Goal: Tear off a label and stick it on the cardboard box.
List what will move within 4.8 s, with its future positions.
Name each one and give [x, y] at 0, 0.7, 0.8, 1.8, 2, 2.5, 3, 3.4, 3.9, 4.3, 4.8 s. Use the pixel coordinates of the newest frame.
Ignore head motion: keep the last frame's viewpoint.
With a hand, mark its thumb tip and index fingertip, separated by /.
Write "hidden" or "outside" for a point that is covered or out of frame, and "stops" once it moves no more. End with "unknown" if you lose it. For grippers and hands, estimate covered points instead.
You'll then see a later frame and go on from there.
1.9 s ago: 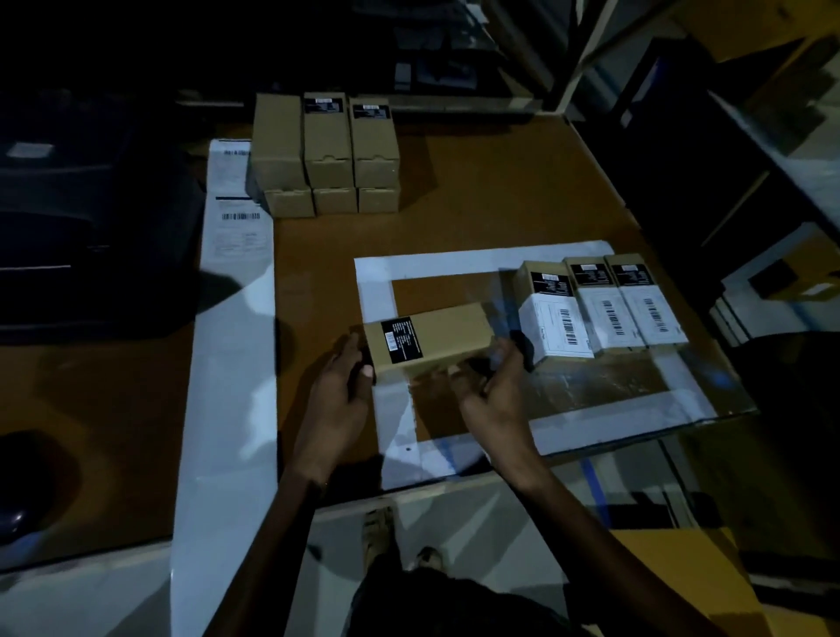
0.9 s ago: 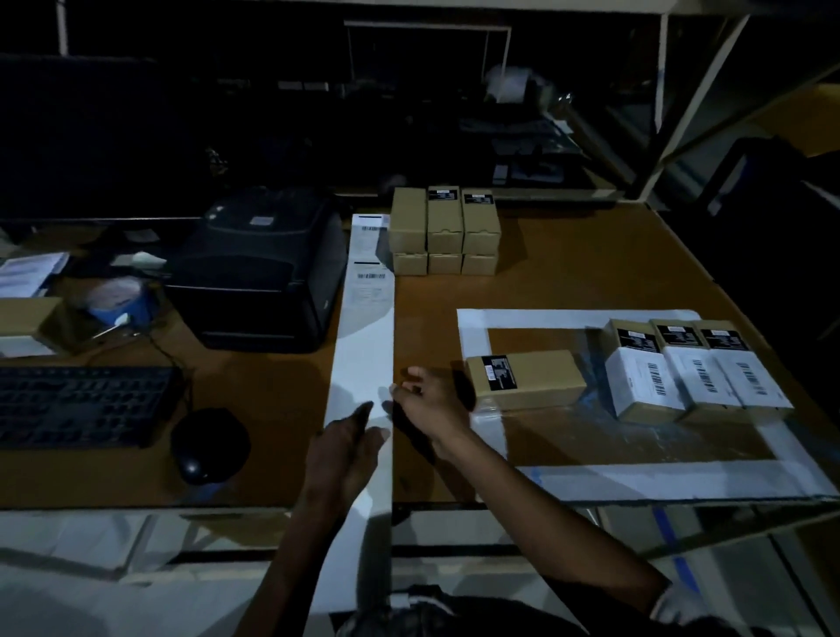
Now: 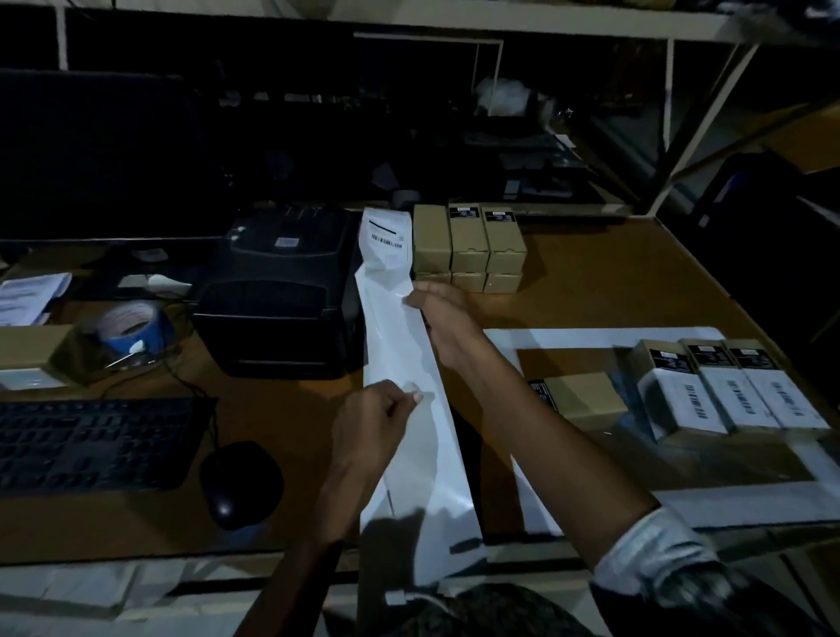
long white strip of label backing paper: [408, 381] [418, 369] [422, 370] [404, 351] [402, 326] [395, 381] [406, 385] [411, 377] [402, 362] [401, 373] [403, 415]
white barcode shipping label: [388, 278] [403, 270] [404, 269] [394, 240] [407, 229] [397, 288] [403, 302] [398, 295] [390, 257] [402, 328] [403, 363]
left hand: [417, 391]/[402, 418] [410, 303]/[380, 298] [405, 293]/[377, 291] [403, 302]/[420, 301] [387, 327]/[423, 347] [363, 345]/[370, 379] [392, 357]/[392, 379] [401, 353]/[401, 361] [382, 314]/[388, 328] [382, 354]/[385, 350] [388, 418]/[371, 381]
right hand: [402, 301]/[399, 299] [433, 319]/[428, 331] [435, 312]/[432, 324] [436, 254]/[428, 261] [432, 306]/[427, 318] [408, 376]/[406, 374] [436, 392]/[425, 398] [425, 335]/[423, 339] [432, 310]/[425, 311] [442, 346]/[426, 352] [421, 425]/[415, 416]

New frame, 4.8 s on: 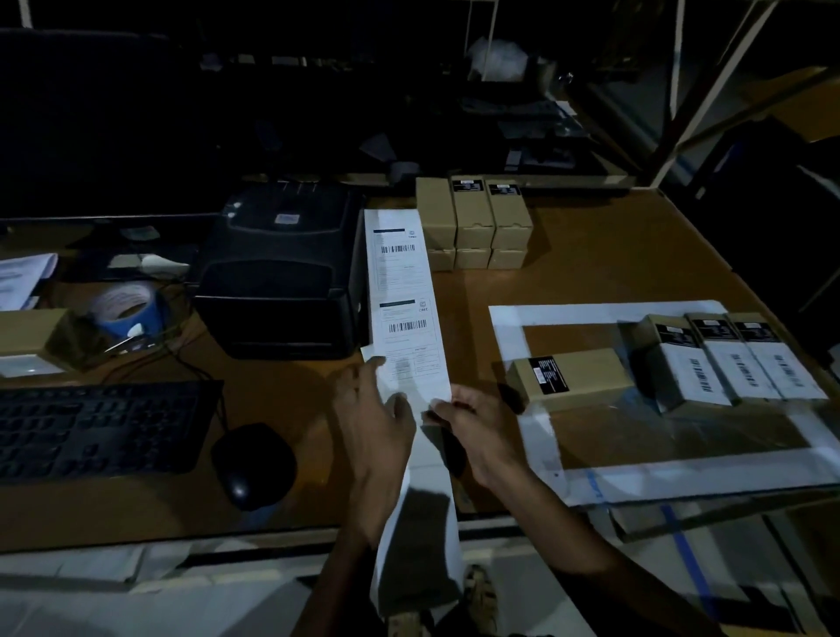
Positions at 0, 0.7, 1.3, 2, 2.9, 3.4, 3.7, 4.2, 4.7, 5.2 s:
long white strip of label backing paper: [413, 394] [413, 401] [401, 381] [404, 376] [405, 375] [412, 369] [416, 380] [412, 391] [424, 404] [400, 376]
white barcode shipping label: [411, 341] [408, 369] [405, 405] [409, 404] [409, 406] [416, 410] [410, 383] [369, 327] [408, 303] [535, 323]
left hand: [400, 397]/[381, 362] [389, 402]/[378, 366] [426, 422]/[431, 411] [449, 442]/[440, 420] [437, 441]/[441, 437] [415, 389]/[413, 390] [387, 351]/[389, 357] [309, 283]/[312, 298] [398, 321]/[396, 322] [548, 403]/[544, 394]
right hand: [433, 404]/[426, 395] [435, 433]/[442, 441] [439, 459]/[432, 463] [448, 450]/[438, 438] [443, 447]/[433, 446] [442, 438]/[443, 434] [433, 442]/[460, 396] [434, 436]/[456, 370] [463, 384]/[473, 371] [559, 380]/[536, 366]

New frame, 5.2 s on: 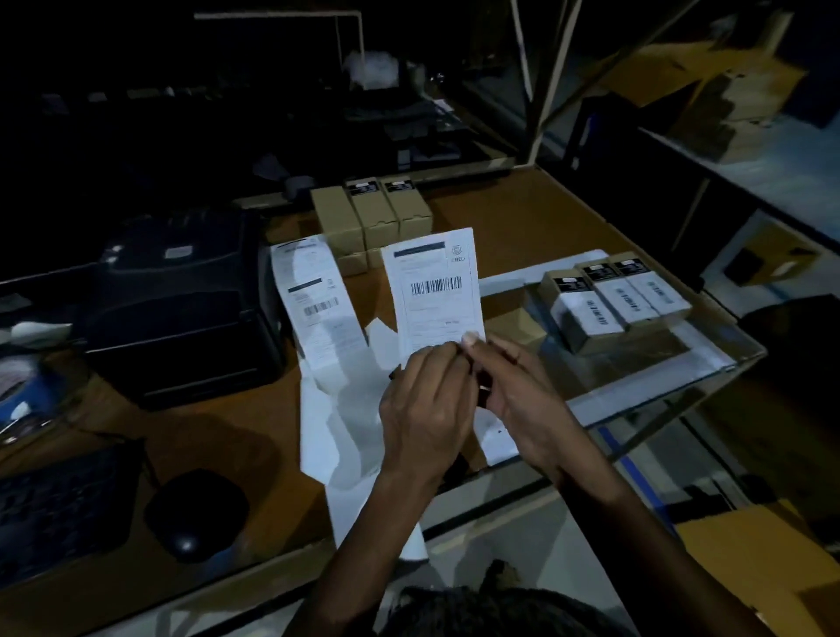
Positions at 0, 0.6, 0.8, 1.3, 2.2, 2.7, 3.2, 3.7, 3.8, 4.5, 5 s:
white barcode shipping label: [437, 294] [567, 342] [575, 358] [553, 306] [525, 327] [523, 336] [522, 337] stops
left hand: [464, 362]/[461, 355] [561, 307]/[532, 284] [578, 311]/[553, 295] [540, 268]/[533, 278] [507, 292]/[504, 296] [505, 304]/[502, 308] [507, 306]/[502, 311] [503, 308]/[499, 311] stops
right hand: [468, 339]/[449, 334] [571, 361]/[569, 354] [590, 377]/[583, 371] [567, 350]/[572, 356] [537, 346]/[535, 368] [531, 358]/[534, 362] stops

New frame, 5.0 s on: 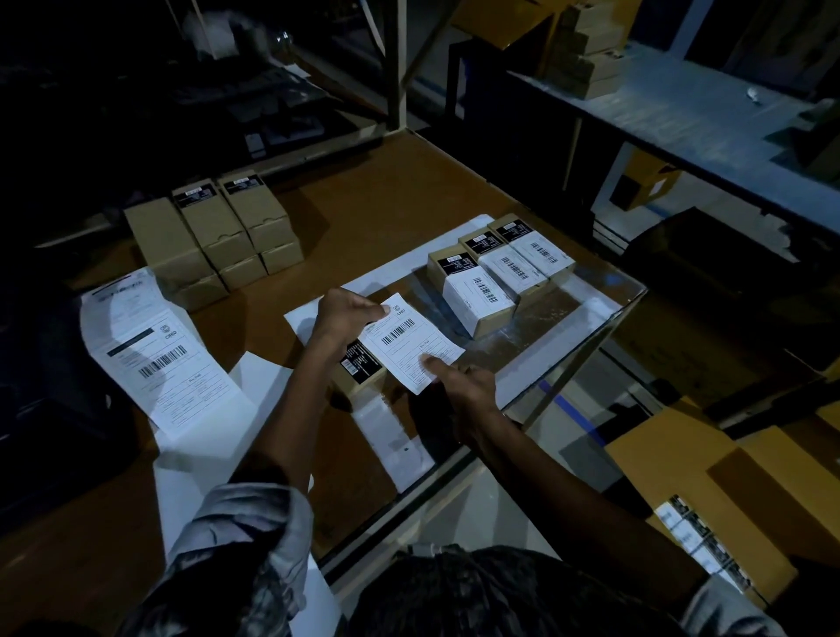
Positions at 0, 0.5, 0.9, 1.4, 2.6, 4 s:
white barcode shipping label: [409, 343] [411, 343] [409, 344] [386, 331] [393, 334] [412, 353]
left hand: [388, 313]/[383, 316] [389, 309]/[382, 318] [374, 317]/[340, 310] [358, 335]/[315, 318] [338, 344]/[324, 322] [368, 332]/[366, 321]
right hand: [422, 365]/[428, 365] [423, 366]/[430, 371] [432, 360]/[445, 385] [372, 349]/[371, 313] [382, 358]/[375, 319] [387, 323]/[380, 318]

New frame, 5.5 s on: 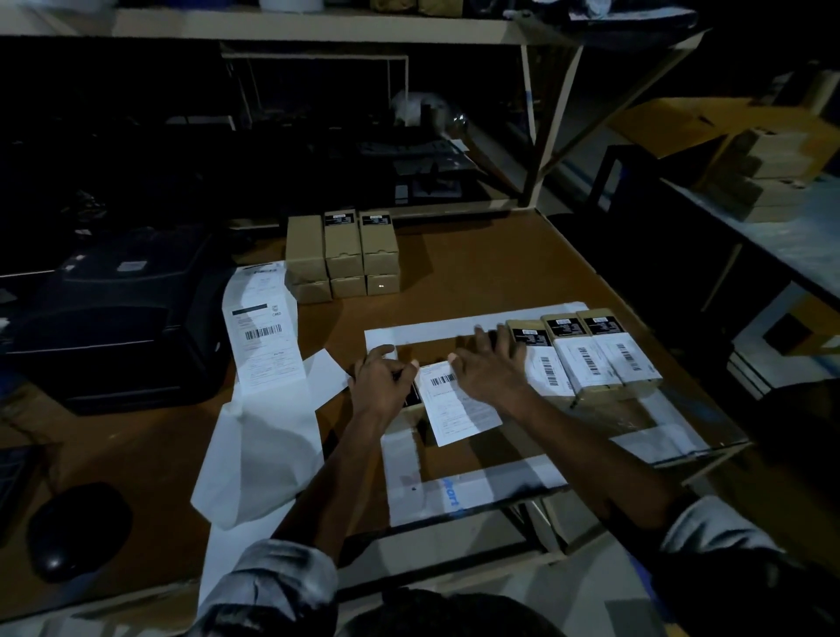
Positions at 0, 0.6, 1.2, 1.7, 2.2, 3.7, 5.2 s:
small cardboard box with black sticker: [437, 386] [447, 395] [447, 397] [446, 398] [442, 394] [442, 361] [428, 356]
white barcode shipping label: [455, 402] [452, 414] [451, 413] [449, 407] [444, 399] [448, 360] [434, 352]
left hand: [414, 360]/[414, 374] [441, 392]/[436, 373] [445, 410]/[435, 374] [445, 410]/[436, 367] [450, 409]/[437, 363] [445, 377]/[432, 342] [420, 376]/[416, 336]
right hand: [454, 358]/[454, 350] [447, 390]/[453, 370] [454, 415]/[459, 376] [462, 417]/[460, 364] [464, 425]/[458, 389] [465, 380]/[461, 355] [424, 374]/[429, 342]

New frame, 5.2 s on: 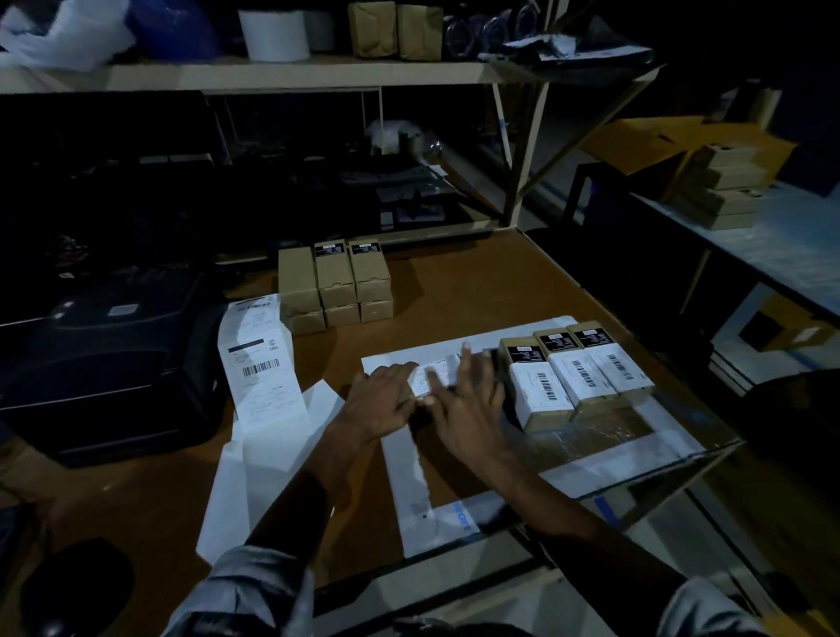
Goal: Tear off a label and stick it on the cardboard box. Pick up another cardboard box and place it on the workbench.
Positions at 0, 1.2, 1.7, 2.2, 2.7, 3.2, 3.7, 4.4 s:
small cardboard box with black sticker: [428, 380] [440, 408] [435, 432] [436, 433] [454, 445] [582, 359] [625, 347] [619, 342]
white barcode shipping label: [434, 376] [449, 407] [444, 432] [443, 432] [463, 443] [595, 370] [634, 353] [627, 349]
left hand: [422, 400]/[414, 360] [422, 435]/[424, 386] [425, 445]/[403, 400] [422, 456]/[401, 407] [422, 464]/[425, 412] [520, 409]/[483, 376] [554, 422]/[544, 384] [523, 416]/[525, 396]
right hand: [426, 398]/[428, 366] [478, 422]/[478, 377] [475, 466]/[476, 386] [468, 461]/[460, 401] [480, 475]/[484, 418] [588, 397]/[618, 377] [619, 370]/[657, 367] [613, 379]/[645, 363]

